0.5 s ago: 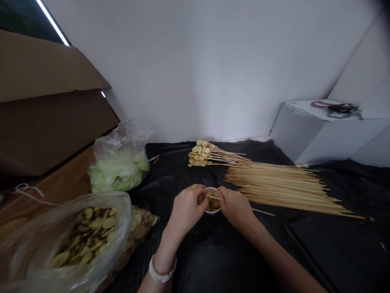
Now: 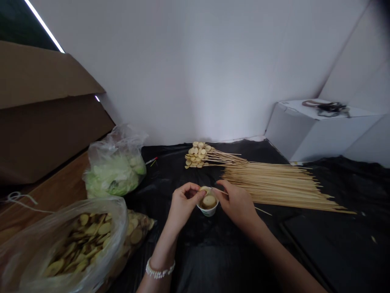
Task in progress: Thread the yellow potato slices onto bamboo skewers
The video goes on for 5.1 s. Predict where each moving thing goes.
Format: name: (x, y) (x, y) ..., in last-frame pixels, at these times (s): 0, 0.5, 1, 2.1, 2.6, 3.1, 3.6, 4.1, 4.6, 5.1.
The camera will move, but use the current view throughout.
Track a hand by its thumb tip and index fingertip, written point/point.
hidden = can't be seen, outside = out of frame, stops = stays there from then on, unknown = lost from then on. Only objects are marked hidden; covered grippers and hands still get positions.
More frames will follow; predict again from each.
bamboo skewer: (241, 202) (244, 203) (238, 204) (240, 207) (240, 209) (234, 202) (237, 206) (238, 207) (237, 208) (235, 210)
yellow potato slice: (205, 190) (190, 183) (188, 181) (188, 182) (191, 183) (187, 181) (190, 183) (191, 184) stops
left hand: (205, 192)/(201, 192) (192, 184)/(191, 183) (190, 183)/(190, 176) (192, 184)/(189, 183) (195, 186)/(193, 185) (191, 183)/(191, 181) (193, 185)/(194, 183) (195, 185)/(196, 184) stops
right hand: (214, 190)/(217, 184) (217, 190)/(213, 190) (216, 196)/(206, 187) (214, 196)/(207, 188) (215, 197)/(207, 193) (214, 194)/(210, 193) (216, 195)/(211, 199) (216, 195)/(211, 199) (215, 196)/(212, 202) (212, 196)/(209, 200)

